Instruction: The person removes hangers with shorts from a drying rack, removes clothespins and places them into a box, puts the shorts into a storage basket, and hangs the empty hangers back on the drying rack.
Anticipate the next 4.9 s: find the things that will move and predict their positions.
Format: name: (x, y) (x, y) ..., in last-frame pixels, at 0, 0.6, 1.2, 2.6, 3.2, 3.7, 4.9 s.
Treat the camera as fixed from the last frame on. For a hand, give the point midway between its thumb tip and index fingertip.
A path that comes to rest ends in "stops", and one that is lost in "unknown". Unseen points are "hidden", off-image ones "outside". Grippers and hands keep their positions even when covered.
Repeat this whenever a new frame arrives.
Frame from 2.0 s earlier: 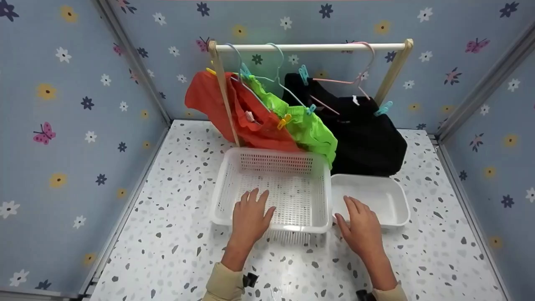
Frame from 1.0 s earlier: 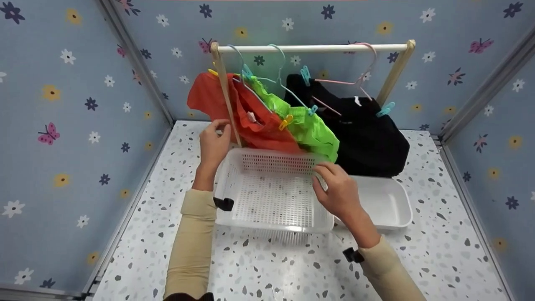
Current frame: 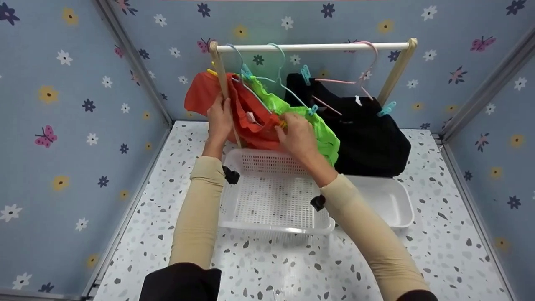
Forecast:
red-orange shorts: (247, 117) (247, 117) (248, 118) (295, 136) (299, 157) (283, 170) (279, 193)
light blue wire hanger: (247, 86) (247, 86) (246, 86) (281, 82) (290, 97) (273, 118) (275, 159)
yellow clothespin: (283, 124) (286, 122) (285, 121) (349, 119) (374, 130) (359, 141) (338, 172)
yellow clothespin: (212, 73) (212, 73) (212, 76) (236, 71) (233, 96) (217, 123) (225, 168)
left hand: (225, 91) (224, 91) (223, 91) (223, 91) (212, 95) (204, 125) (219, 169)
right hand: (273, 118) (277, 114) (274, 122) (332, 121) (353, 131) (339, 142) (325, 170)

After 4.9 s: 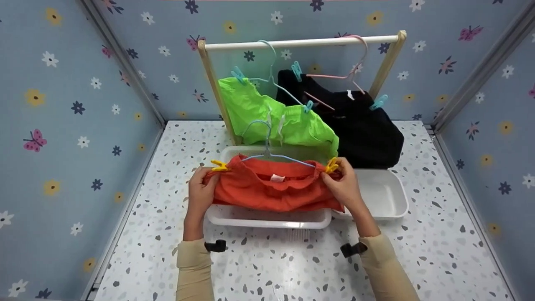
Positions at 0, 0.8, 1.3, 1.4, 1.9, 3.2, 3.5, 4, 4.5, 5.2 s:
red-orange shorts: (274, 189) (268, 198) (270, 199) (270, 199) (269, 200) (264, 199) (265, 199) (265, 199) (259, 193) (264, 191)
light blue wire hanger: (269, 156) (271, 170) (273, 172) (273, 171) (272, 172) (266, 172) (266, 171) (265, 172) (266, 165) (283, 159)
yellow clothespin: (332, 166) (326, 188) (328, 190) (328, 190) (328, 190) (342, 175) (339, 176) (337, 196) stops
yellow clothespin: (220, 166) (216, 172) (217, 174) (217, 174) (217, 177) (212, 179) (211, 179) (211, 180) (210, 177) (237, 167)
left hand: (213, 168) (207, 173) (206, 172) (207, 173) (206, 176) (202, 179) (201, 180) (201, 180) (197, 176) (217, 166)
right hand: (319, 164) (319, 182) (323, 185) (324, 185) (325, 187) (335, 170) (331, 172) (331, 170) (331, 165) (312, 171)

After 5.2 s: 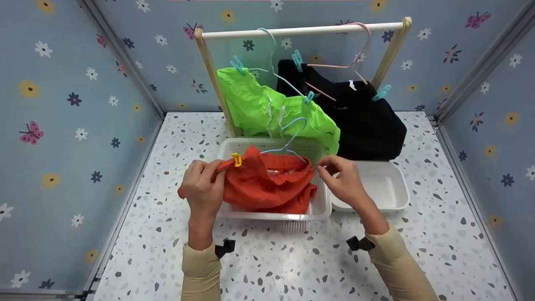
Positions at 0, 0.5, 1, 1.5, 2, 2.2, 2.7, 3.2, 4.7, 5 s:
light blue wire hanger: (283, 151) (300, 148) (308, 158) (312, 161) (304, 160) (301, 160) (295, 159) stops
yellow clothespin: (237, 160) (263, 162) (269, 175) (271, 177) (280, 178) (289, 181) (330, 184) (351, 175) (339, 182) (339, 182)
left hand: (216, 159) (239, 160) (247, 170) (249, 172) (243, 172) (240, 173) (238, 173) (235, 174) (231, 175) (231, 174)
right hand: (312, 163) (281, 159) (264, 171) (266, 177) (279, 177) (285, 177) (322, 179) (342, 172) (337, 165) (338, 165)

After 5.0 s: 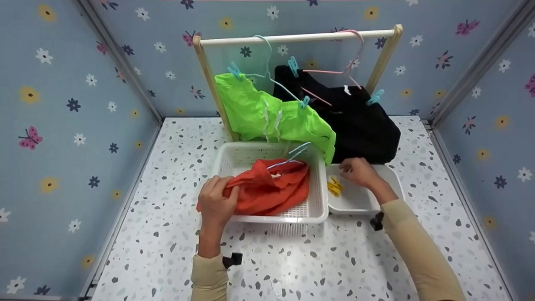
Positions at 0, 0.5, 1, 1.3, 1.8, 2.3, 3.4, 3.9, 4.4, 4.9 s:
light blue wire hanger: (288, 161) (286, 161) (276, 158) (270, 155) (269, 155) (269, 147) (265, 161) (254, 159) (245, 157) (251, 154)
left hand: (228, 178) (228, 177) (217, 183) (210, 182) (205, 182) (215, 173) (231, 164) (221, 164) (211, 166) (216, 164)
right hand: (334, 168) (331, 166) (316, 162) (310, 152) (306, 153) (319, 149) (307, 164) (317, 163) (324, 164) (319, 170)

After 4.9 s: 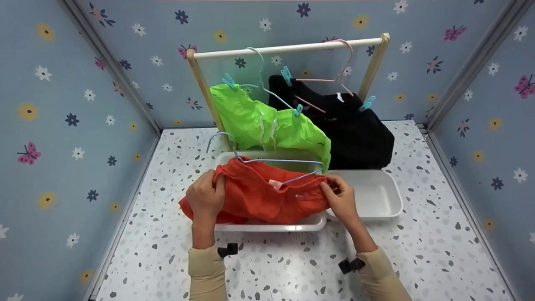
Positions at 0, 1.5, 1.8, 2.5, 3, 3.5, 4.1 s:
red-orange shorts: (261, 195) (257, 211) (270, 205) (276, 201) (272, 201) (274, 200) (267, 208)
light blue wire hanger: (247, 163) (303, 171) (322, 171) (321, 174) (322, 177) (328, 172) (330, 173)
left hand: (212, 174) (265, 168) (279, 165) (264, 167) (252, 171) (244, 171) (247, 177)
right hand: (315, 177) (333, 171) (353, 174) (361, 180) (367, 182) (372, 183) (373, 187)

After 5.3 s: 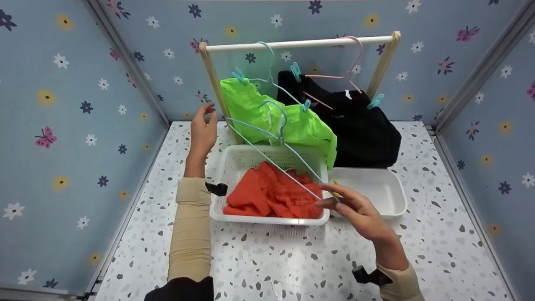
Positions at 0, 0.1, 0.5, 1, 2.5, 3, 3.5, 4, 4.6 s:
light blue wire hanger: (278, 145) (275, 142) (266, 126) (254, 96) (238, 94) (237, 94) (240, 97) stops
left hand: (211, 104) (210, 98) (207, 87) (212, 88) stops
right hand: (324, 191) (318, 188) (305, 172) (277, 144) (254, 142) (269, 144) (315, 128) (308, 113) (299, 116)

